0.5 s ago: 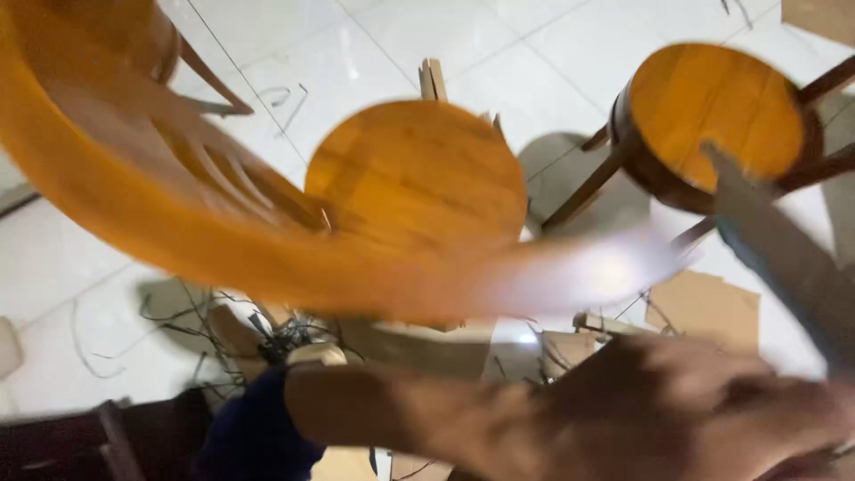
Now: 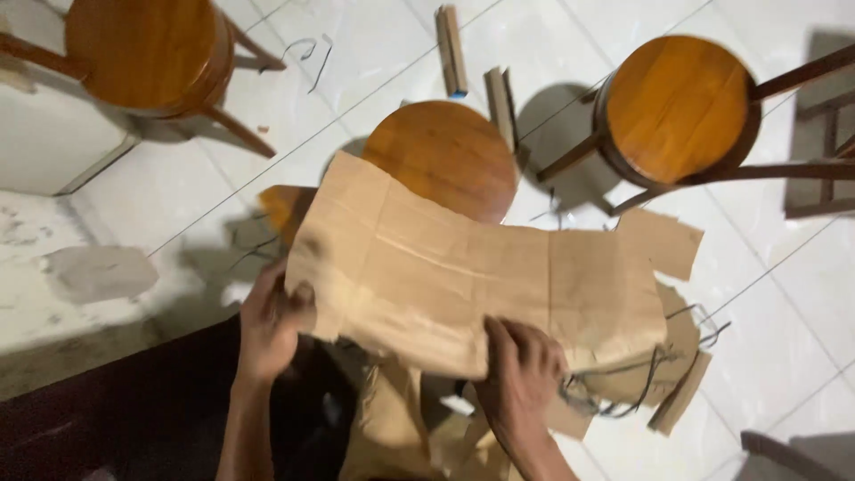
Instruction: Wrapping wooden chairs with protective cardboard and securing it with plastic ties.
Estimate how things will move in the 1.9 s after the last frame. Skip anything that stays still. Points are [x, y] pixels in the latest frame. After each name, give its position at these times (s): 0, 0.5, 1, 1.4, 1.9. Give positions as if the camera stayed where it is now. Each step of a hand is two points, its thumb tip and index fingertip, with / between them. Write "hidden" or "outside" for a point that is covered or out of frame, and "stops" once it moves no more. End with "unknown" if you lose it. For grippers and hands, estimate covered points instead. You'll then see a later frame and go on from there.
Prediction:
curved brown cardboard sheet: [474, 283] [414, 272] [424, 279] [439, 312] [455, 267]
left hand: [312, 312]/[301, 266] [308, 221]/[276, 218] [345, 244]/[322, 247] [359, 281]/[338, 277] [370, 235]/[358, 236]
right hand: [490, 352]/[491, 320] [456, 324]/[462, 282] [468, 306]/[515, 269] [526, 318]/[514, 335] [535, 273]/[536, 277]

